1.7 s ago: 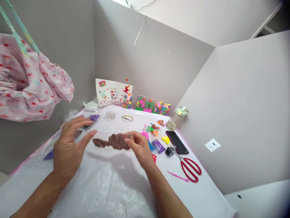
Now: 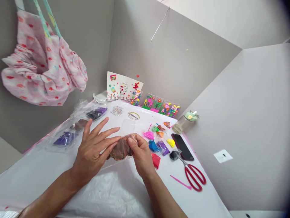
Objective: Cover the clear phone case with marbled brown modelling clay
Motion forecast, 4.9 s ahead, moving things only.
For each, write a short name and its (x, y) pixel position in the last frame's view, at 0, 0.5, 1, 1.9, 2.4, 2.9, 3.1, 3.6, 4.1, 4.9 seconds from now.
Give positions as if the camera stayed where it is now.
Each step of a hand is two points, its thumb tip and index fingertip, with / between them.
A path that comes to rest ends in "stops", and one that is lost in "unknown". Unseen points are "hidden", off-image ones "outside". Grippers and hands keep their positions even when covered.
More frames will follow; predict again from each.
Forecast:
clear phone case with marbled brown clay: (116, 153) (116, 150) (115, 151) (110, 157) (109, 158) (105, 164) (106, 164) (105, 167) (106, 167) (103, 174)
left hand: (114, 141)/(123, 138) (114, 142)/(120, 136) (116, 142)/(116, 142) (116, 145)/(114, 145) (116, 143)/(116, 146) (117, 145)/(115, 147) (117, 145)/(115, 145) (111, 143)/(114, 145) (117, 147)/(115, 146) (115, 151)/(117, 145)
right hand: (129, 138)/(127, 143) (131, 137)/(128, 142) (128, 140)/(125, 144) (125, 142)/(122, 146) (123, 144)/(121, 148) (122, 147)/(120, 148) (122, 146)/(119, 148) (120, 147)/(117, 149) (120, 147)/(116, 148) (117, 150)/(112, 152)

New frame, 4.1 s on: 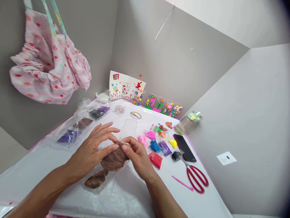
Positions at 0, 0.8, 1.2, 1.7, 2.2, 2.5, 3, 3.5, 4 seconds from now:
clear phone case with marbled brown clay: (109, 165) (106, 172) (106, 174) (101, 177) (105, 169) (106, 172) (111, 165) (110, 169) (110, 171)
left hand: (120, 146)/(118, 145) (118, 150)/(120, 144) (118, 145)/(117, 147) (116, 142)/(111, 146) (111, 147)/(114, 139) (112, 144)/(109, 146) (113, 148)/(117, 138) (115, 153)/(119, 132) (117, 148)/(118, 148)
right hand: (123, 146)/(119, 147) (120, 150)/(115, 151) (118, 151)/(114, 153) (114, 159)/(112, 151) (118, 151)/(118, 142) (116, 153)/(115, 144) (123, 145)/(123, 137) (121, 147)/(121, 140) (118, 151)/(120, 144)

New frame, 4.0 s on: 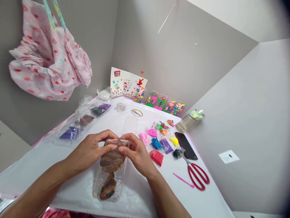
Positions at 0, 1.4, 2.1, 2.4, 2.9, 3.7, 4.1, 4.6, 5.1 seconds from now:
clear phone case with marbled brown clay: (112, 168) (117, 168) (121, 162) (122, 164) (121, 162) (118, 162) (117, 162) (117, 165) (115, 167)
left hand: (119, 145)/(119, 145) (121, 143)/(124, 135) (121, 146)/(123, 132) (123, 147)/(123, 140) (121, 139)/(119, 141) (121, 147)/(117, 148) (115, 151)/(118, 144) (114, 148)/(108, 154) (110, 141)/(112, 152)
right hand: (119, 148)/(121, 141) (121, 146)/(120, 140) (127, 139)/(123, 146) (124, 141)/(122, 147) (124, 143)/(120, 146) (120, 150)/(116, 154) (121, 148)/(117, 153) (119, 152)/(116, 157) (119, 152)/(116, 157)

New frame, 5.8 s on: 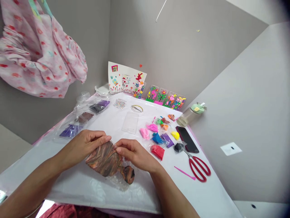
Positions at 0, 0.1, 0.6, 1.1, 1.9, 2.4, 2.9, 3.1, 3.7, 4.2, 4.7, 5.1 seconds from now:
clear phone case with marbled brown clay: (111, 165) (110, 165) (114, 155) (116, 156) (120, 137) (121, 132) (122, 128) (121, 134) (126, 133) (124, 137) (120, 143) (120, 145)
left hand: (110, 140)/(100, 151) (109, 136)/(102, 149) (107, 133)/(111, 127) (106, 134)/(115, 126) (113, 106)/(124, 111) unknown
right hand: (115, 149)/(114, 154) (115, 150)/(111, 152) (123, 139)/(119, 140) (125, 138)/(120, 140) (134, 129)/(128, 130) unknown

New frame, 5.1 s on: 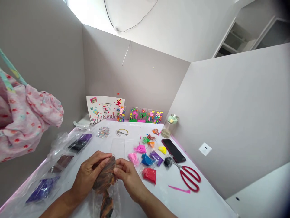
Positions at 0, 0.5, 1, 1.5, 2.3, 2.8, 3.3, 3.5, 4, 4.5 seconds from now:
clear phone case with marbled brown clay: (106, 187) (107, 170) (107, 169) (108, 170) (106, 170) (108, 165) (105, 169) (105, 169) (109, 165) (110, 165)
left hand: (109, 159)/(113, 157) (103, 156)/(105, 153) (104, 160)/(107, 154) (102, 160)/(108, 156) (102, 161)/(102, 156) (103, 164)/(106, 151) (101, 163)/(107, 153) (102, 165)/(106, 152) (101, 162)/(105, 160) (99, 163)/(101, 162)
right hand: (112, 169)/(109, 169) (117, 163)/(112, 161) (115, 164)/(111, 162) (115, 166)/(110, 162) (115, 166)/(110, 164) (118, 163)/(113, 164) (116, 166)/(110, 166) (116, 167)/(109, 166) (118, 166)/(112, 164) (117, 167)/(111, 166)

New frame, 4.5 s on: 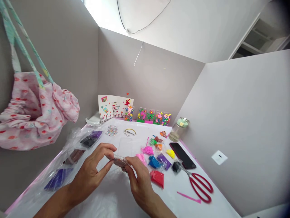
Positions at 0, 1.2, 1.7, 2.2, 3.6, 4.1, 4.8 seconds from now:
clear phone case with marbled brown clay: (121, 163) (118, 168) (117, 171) (117, 172) (114, 176) stops
left hand: (111, 160)/(113, 160) (114, 155)/(116, 155) (115, 156)/(116, 153) (112, 154)/(117, 153) (115, 155)/(120, 158) (115, 155)/(119, 153) (115, 159)/(116, 155)
right hand: (128, 167)/(122, 165) (125, 166)/(120, 162) (125, 164)/(121, 159) (126, 164)/(121, 159) (123, 167)/(118, 163) stops

